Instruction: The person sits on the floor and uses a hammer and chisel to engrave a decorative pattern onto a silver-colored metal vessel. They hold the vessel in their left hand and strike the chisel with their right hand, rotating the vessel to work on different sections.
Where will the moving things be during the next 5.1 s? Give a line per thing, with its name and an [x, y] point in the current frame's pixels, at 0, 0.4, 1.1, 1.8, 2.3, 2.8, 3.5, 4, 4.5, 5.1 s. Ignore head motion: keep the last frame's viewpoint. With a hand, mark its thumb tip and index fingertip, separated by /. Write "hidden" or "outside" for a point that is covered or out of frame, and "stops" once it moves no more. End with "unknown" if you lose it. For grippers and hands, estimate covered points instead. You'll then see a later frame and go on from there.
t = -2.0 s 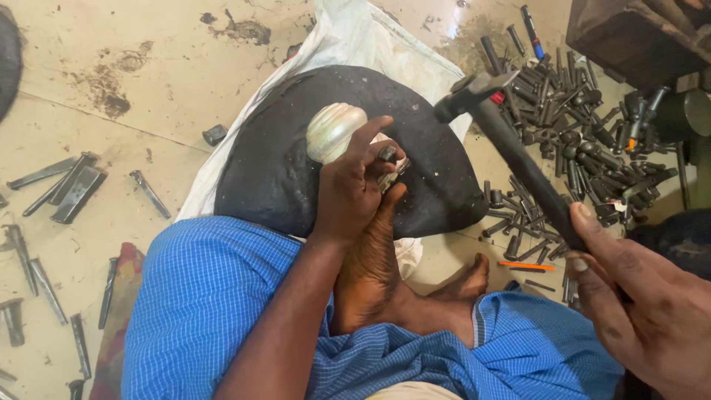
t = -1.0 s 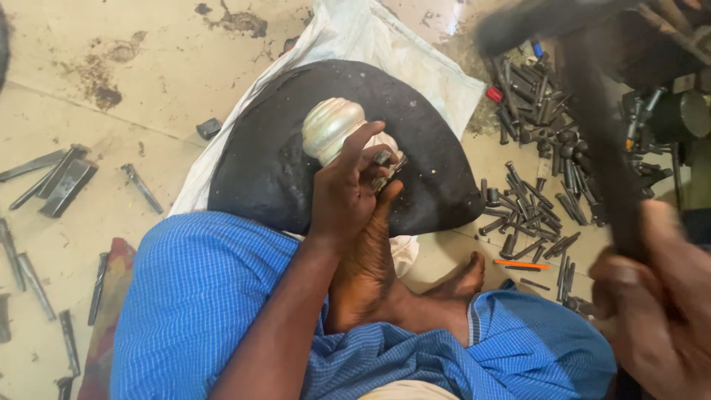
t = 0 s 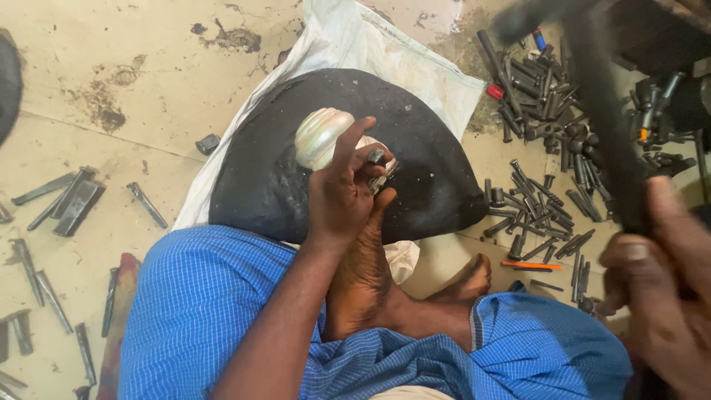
black-handled hammer: [609, 117] [445, 173] [659, 97] [459, 95] [539, 49] [420, 93] [404, 106] [473, 85] [393, 111] [342, 75]
small steel chisel: [375, 158] [373, 160] [364, 130] [358, 112] [350, 97] [345, 90] [338, 89] [327, 95] [319, 100] [210, 158]
left hand: [376, 163]/[369, 120] [372, 174]/[369, 119] [356, 140]/[359, 91] [352, 124]/[354, 70] [344, 107]/[350, 55] [339, 99]/[350, 47] [333, 98]/[345, 47] [325, 101]/[337, 57] [319, 106]/[328, 64] [189, 141]/[205, 145]
right hand: [625, 262]/[643, 206] [535, 268]/[530, 215] [610, 227]/[605, 173] [509, 179]/[515, 125] [537, 150]/[544, 104] [458, 158]/[457, 116] [447, 177]/[446, 139] [464, 151]/[469, 118] [414, 186]/[416, 158] [322, 134]/[327, 136]

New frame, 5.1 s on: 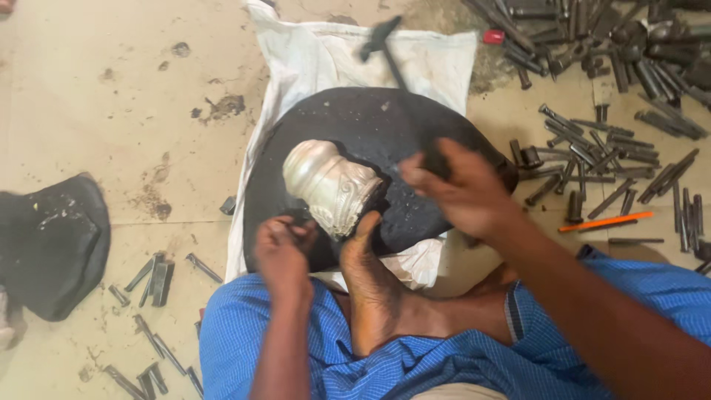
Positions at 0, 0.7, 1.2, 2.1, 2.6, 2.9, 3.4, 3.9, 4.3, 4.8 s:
black-handled hammer: [408, 102] [370, 135] [354, 109] [437, 156] [393, 139] [366, 147] [376, 110] [389, 65] outside [291, 79]
small steel chisel: [298, 228] [277, 241] [261, 251] [269, 190] [257, 188] [254, 187] [250, 183] [251, 178] stops
engraved silver vessel: [331, 187] [336, 180] [333, 175] [355, 146] stops
left hand: [276, 219]/[290, 216] [264, 148]/[250, 140] [235, 237]/[244, 229] [275, 200]/[270, 183] [262, 191]/[253, 173] [258, 189]/[251, 171] [251, 182]/[243, 165] [257, 181]/[247, 162] stops
right hand: [404, 174]/[409, 172] [328, 193]/[354, 179] [340, 190]/[366, 160] [508, 261]/[511, 205] [480, 243]/[477, 163] [450, 252]/[449, 172] [467, 230]/[461, 147] [516, 196]/[500, 102] [571, 152]/[566, 58] [407, 211]/[366, 135]

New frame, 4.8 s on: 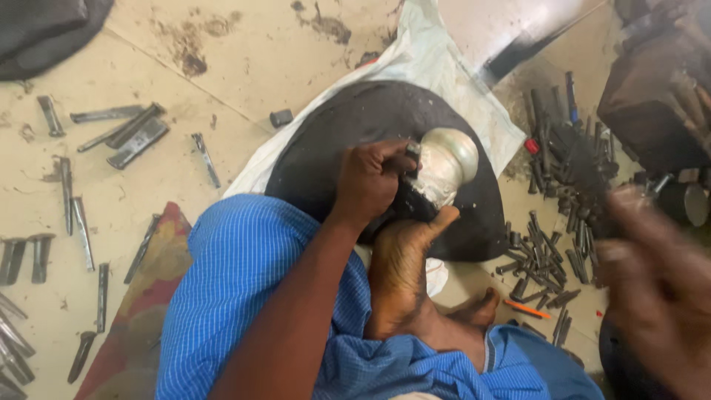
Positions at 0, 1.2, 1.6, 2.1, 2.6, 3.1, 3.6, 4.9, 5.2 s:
black-handled hammer: [578, 150] [702, 175] [527, 204] [561, 209] [595, 215] [550, 217] hidden [544, 250] [559, 267]
small steel chisel: [411, 153] [432, 162] [429, 161] [439, 170] [442, 173] [442, 176] [444, 181] [455, 183] [452, 186]
left hand: [413, 157]/[422, 142] [422, 169]/[434, 150] [429, 169]/[434, 153] [430, 172]/[444, 158] [431, 175]/[448, 162] [434, 179]/[448, 169] [441, 187]/[449, 172] [453, 186]/[461, 180] [450, 187]/[457, 179]
right hand: [608, 259]/[621, 213] [654, 306]/[678, 261] [572, 294]/[577, 246] [617, 315]/[637, 267] [616, 324]/[635, 277] [573, 311]/[592, 266] [631, 343]/[644, 307] [556, 326]/[580, 291] [563, 351]/[591, 311]

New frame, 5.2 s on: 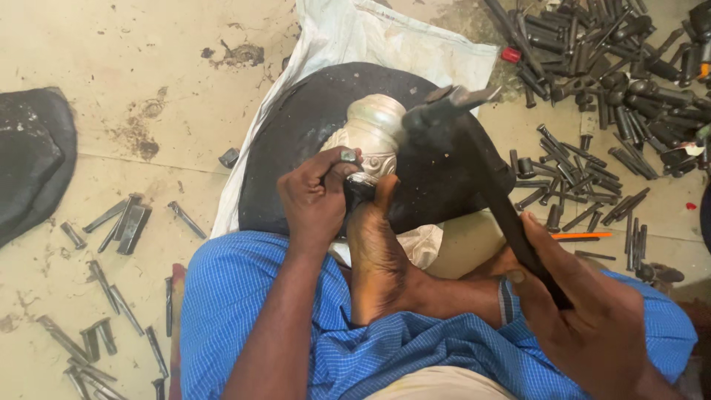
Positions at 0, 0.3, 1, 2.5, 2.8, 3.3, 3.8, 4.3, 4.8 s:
black-handled hammer: [492, 194] [534, 150] [420, 184] [515, 188] [492, 206] [486, 211] [496, 212] [487, 196] [461, 170]
small steel chisel: [348, 158] [350, 158] [358, 157] [379, 160] [384, 163] [397, 167] [346, 132] [366, 152] [366, 149]
left hand: [346, 160]/[349, 149] [348, 162]/[355, 151] [354, 159]/[356, 148] [369, 166]/[375, 149] [370, 170]/[381, 153] [392, 175]/[393, 159] [342, 141]/[345, 129] [362, 162]/[363, 147] [366, 158]/[367, 145]
right hand: [523, 283]/[538, 231] [575, 270]/[588, 218] [492, 252]/[484, 224] [501, 259]/[516, 222] [491, 264]/[507, 227] [486, 278]/[498, 243] [500, 278]/[510, 240] [513, 268]/[521, 224] [505, 258]/[505, 212]

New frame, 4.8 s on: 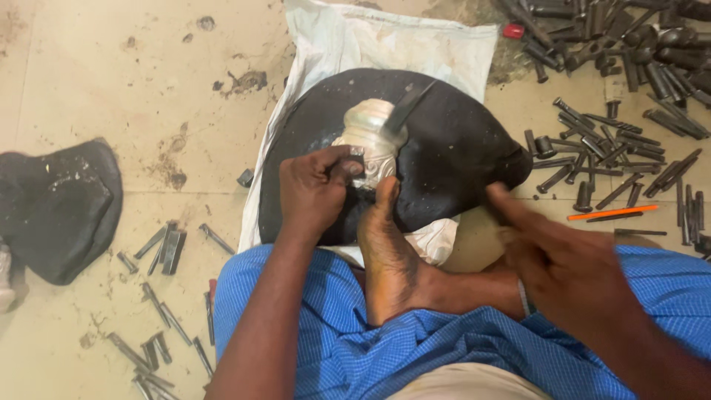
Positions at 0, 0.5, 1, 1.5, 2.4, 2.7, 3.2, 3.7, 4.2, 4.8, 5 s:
black-handled hammer: [455, 161] [450, 169] [532, 135] [500, 172] [522, 195] [484, 206] [474, 153] [432, 115] [408, 167] [476, 157] [477, 108]
small steel chisel: [355, 153] [369, 154] [380, 155] [392, 159] [303, 125] [325, 156] [328, 158] [332, 157] [339, 162] [339, 153] [322, 148]
left hand: [356, 163]/[356, 150] [370, 164]/[368, 151] [378, 164]/[379, 151] [388, 169]/[389, 157] [314, 137]/[311, 123] [327, 162]/[327, 147] [334, 168]/[333, 156] [334, 164]/[331, 153] [342, 166]/[336, 155] [336, 159]/[333, 152] [329, 139]/[326, 132]
right hand: [512, 248]/[507, 199] [501, 243]/[494, 183] [527, 240]/[539, 190] [521, 251]/[527, 208] [527, 259]/[535, 224] [502, 264]/[504, 232] [525, 235]/[527, 181] [474, 221]/[470, 169] [469, 251]/[454, 192] [495, 233]/[503, 190] [453, 169]/[454, 166]

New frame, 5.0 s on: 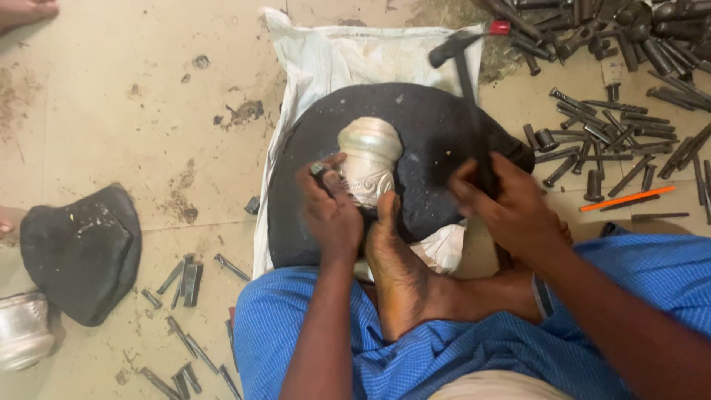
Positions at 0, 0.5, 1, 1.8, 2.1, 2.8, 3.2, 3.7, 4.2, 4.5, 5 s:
black-handled hammer: [473, 117] [360, 81] [346, 85] [370, 105] [393, 111] [382, 137] [379, 110] [352, 73] [348, 150] [369, 149] [391, 69]
small steel chisel: [321, 176] [281, 156] [284, 173] [285, 174] [285, 168] [309, 167] [315, 159] [317, 159] [318, 162] stops
engraved silver vessel: [367, 161] [340, 159] [358, 166] stops
left hand: [327, 166]/[324, 159] [276, 145]/[274, 141] [289, 165]/[291, 166] [295, 175]/[293, 168] [298, 173]/[293, 164] [316, 172]/[314, 159] [321, 170]/[318, 157] [321, 172]/[318, 162] [319, 174]/[315, 162] [320, 175]/[316, 163] [324, 177]/[317, 164]
right hand: [456, 181]/[457, 177] [349, 139]/[357, 123] [354, 142]/[367, 129] [380, 163]/[388, 155] [420, 164]/[427, 154] [455, 193]/[437, 137] [454, 159]/[437, 117] [420, 122]/[398, 83] [413, 173]/[378, 138] [459, 178]/[444, 158] [453, 165]/[424, 117]

